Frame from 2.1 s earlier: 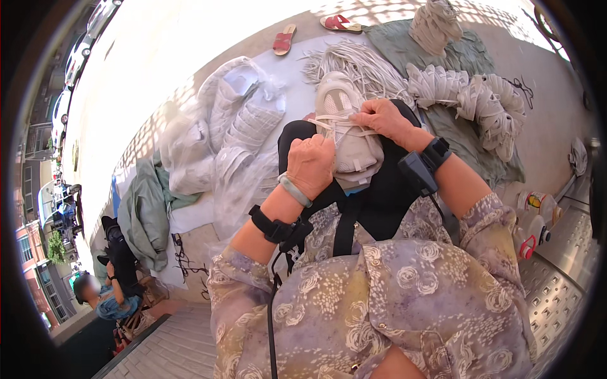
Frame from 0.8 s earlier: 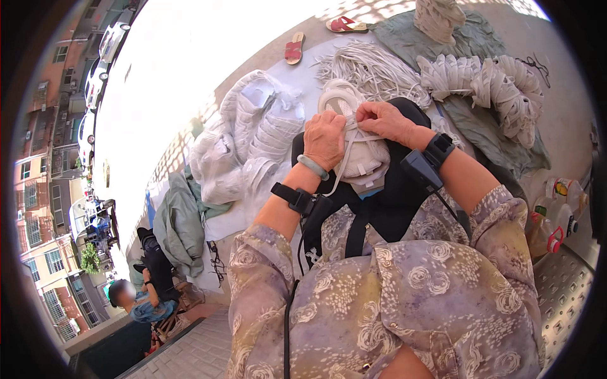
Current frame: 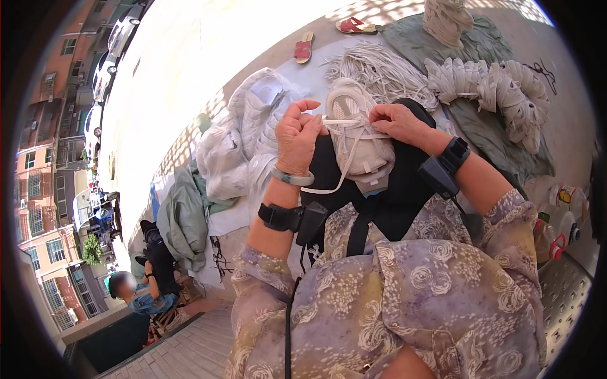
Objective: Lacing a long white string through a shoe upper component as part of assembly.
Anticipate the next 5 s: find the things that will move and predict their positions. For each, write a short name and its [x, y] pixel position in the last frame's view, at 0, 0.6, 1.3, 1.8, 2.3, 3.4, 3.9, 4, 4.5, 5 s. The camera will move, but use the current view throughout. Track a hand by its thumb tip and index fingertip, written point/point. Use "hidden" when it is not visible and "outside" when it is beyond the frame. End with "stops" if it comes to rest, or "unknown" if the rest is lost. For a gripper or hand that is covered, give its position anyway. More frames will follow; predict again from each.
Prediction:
long white shoelace: [349, 127] [364, 132] [369, 131] [365, 132] [365, 142] [360, 130] [361, 129] [360, 129] [361, 130] [357, 123]
left hand: [325, 119]/[321, 107] [313, 119]/[315, 116] [349, 146]/[341, 136] [355, 140]/[358, 125] [346, 129]/[344, 128] [322, 163]/[320, 165] [224, 225]/[222, 223] [205, 233]/[204, 234] [233, 217]/[239, 229] [335, 129]/[340, 139]
right hand: [373, 126]/[373, 124] [482, 129]/[485, 140] [421, 133]/[417, 125] [378, 143]/[382, 144] [384, 153]/[384, 159] [433, 124]/[427, 122] [533, 105]/[533, 103] [554, 103]/[554, 101] [510, 117]/[510, 125] [372, 115]/[370, 119]

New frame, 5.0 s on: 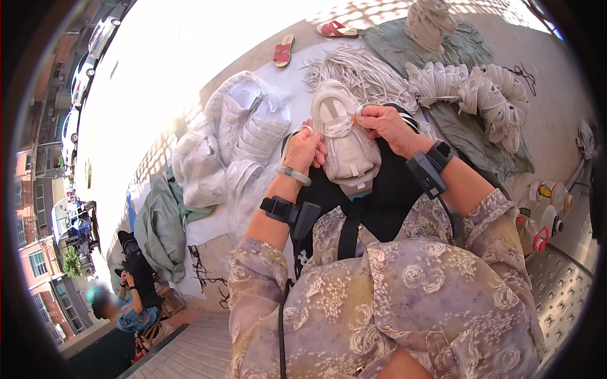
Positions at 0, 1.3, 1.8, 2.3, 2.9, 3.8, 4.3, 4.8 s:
long white shoelace: [341, 127] [341, 128] [341, 127] [342, 128] [326, 138] [361, 132] [355, 132] [356, 130]
left hand: [319, 133]/[324, 144] [319, 134]/[317, 134] [321, 133]/[318, 130] [341, 148]/[323, 137] [325, 150]/[323, 138] [339, 148]/[331, 136] [354, 134]/[350, 136] [355, 134]/[348, 134]
right hand: [357, 118]/[356, 122] [362, 130]/[367, 128] [368, 132]/[368, 129] [362, 129]/[361, 126] [335, 146]/[337, 140] [462, 156]/[466, 154] [361, 149]/[360, 128] [368, 140]/[365, 132]

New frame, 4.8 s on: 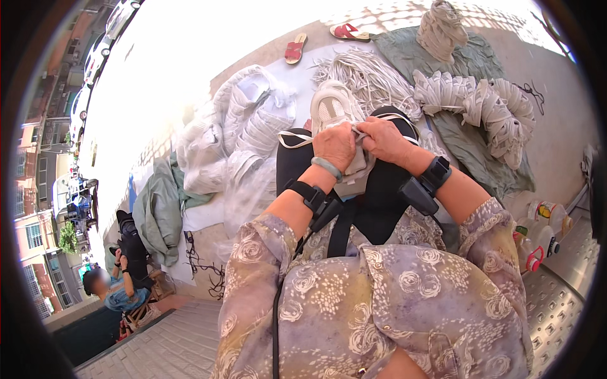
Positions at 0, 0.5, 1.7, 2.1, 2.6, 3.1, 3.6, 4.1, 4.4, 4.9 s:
white shoe upper: [341, 135] [342, 135] [345, 135] [343, 136] [343, 136] [345, 134] [346, 134] [346, 134] [345, 134] [355, 127]
long white shoelace: [355, 130] [335, 136] [345, 132] [345, 131] [347, 130] [349, 137] [352, 137] [351, 136] [349, 138] [346, 131]
left hand: [353, 133]/[346, 133] [241, 223]/[240, 221] [332, 136]/[328, 128] [330, 133]/[330, 128] [329, 131]/[329, 122] [321, 128]/[322, 126] [332, 140]/[327, 133] [337, 153]/[338, 144] [332, 149]/[324, 145] [343, 148]/[333, 151]
right hand: [365, 140]/[363, 132] [366, 143]/[362, 120] [363, 135]/[362, 129] [364, 132]/[360, 126] [374, 133]/[379, 134] [492, 152]/[495, 157] [464, 155]/[469, 156] [454, 161]/[459, 160] [416, 137]/[418, 134] [366, 130]/[365, 126]

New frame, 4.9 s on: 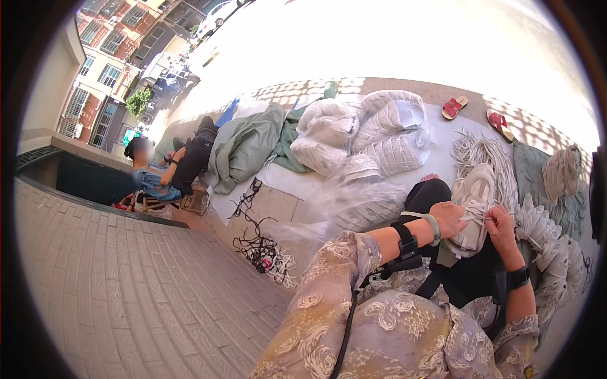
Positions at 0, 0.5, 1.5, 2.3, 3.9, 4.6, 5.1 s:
white shoe upper: [471, 210] [466, 213] [464, 214] [458, 208] [463, 210] stops
left hand: [464, 222]/[454, 219] [458, 225]/[449, 225] [423, 212]/[417, 215] [332, 201]/[329, 201] [468, 235]/[463, 231] [469, 217]/[466, 217] [458, 199]/[456, 200]
right hand: [488, 222]/[489, 219] [483, 220]/[487, 226] [484, 225]/[486, 224] [543, 271]/[543, 267] [490, 220]/[490, 222] [483, 217]/[486, 218] [475, 228]/[476, 222]

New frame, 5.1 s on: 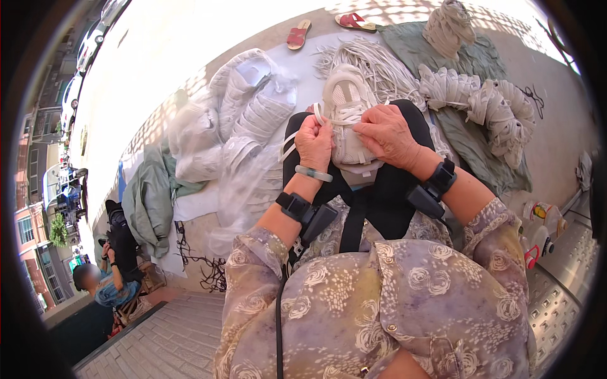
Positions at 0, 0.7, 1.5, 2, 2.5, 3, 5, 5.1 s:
long white shoelace: [343, 118] [345, 114] [332, 118] [349, 120] [353, 120] [355, 120] [357, 112] [357, 112]
left hand: [330, 119]/[329, 122] [336, 119]/[328, 117] [335, 140]/[332, 126] [334, 141]/[334, 127] [390, 148]/[388, 146] [346, 139]/[345, 134] [350, 131]/[349, 127] [350, 131]/[349, 127]
right hand: [366, 136]/[363, 129] [365, 129]/[356, 121] [344, 134]/[346, 130] [374, 134]/[380, 136] [400, 155]/[406, 155] [367, 139]/[369, 133] [362, 132]/[360, 128] [362, 132]/[360, 129]

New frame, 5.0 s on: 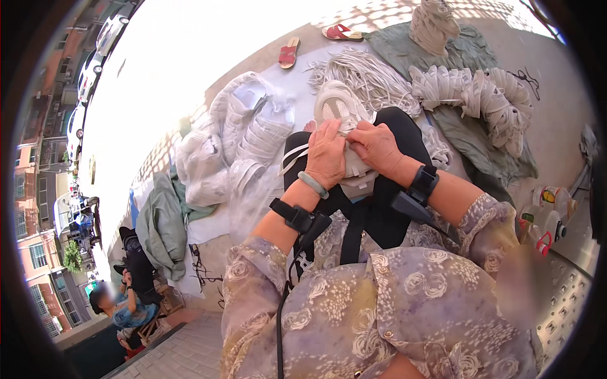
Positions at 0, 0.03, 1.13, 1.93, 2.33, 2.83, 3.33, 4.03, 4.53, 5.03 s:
long white shoelace: [347, 126] [348, 126] [347, 135] [336, 137] [340, 140] [358, 139] [358, 138] [355, 130] [352, 122] [367, 123]
left hand: [343, 145]/[341, 141] [343, 145]/[342, 141] [317, 148]/[318, 147] [239, 134]/[244, 131] [240, 136]/[247, 135] [327, 141]/[326, 137] [326, 154]/[317, 142] [350, 143]/[348, 137] [352, 134]/[349, 132] [365, 130]/[362, 127]
right hand: [355, 145]/[352, 141] [354, 145]/[353, 142] [372, 147]/[374, 142] [399, 147]/[398, 140] [387, 142]/[386, 139] [510, 154]/[511, 151] [505, 145]/[505, 143] [371, 151]/[369, 126] [367, 137]/[367, 128] [377, 135]/[371, 125]

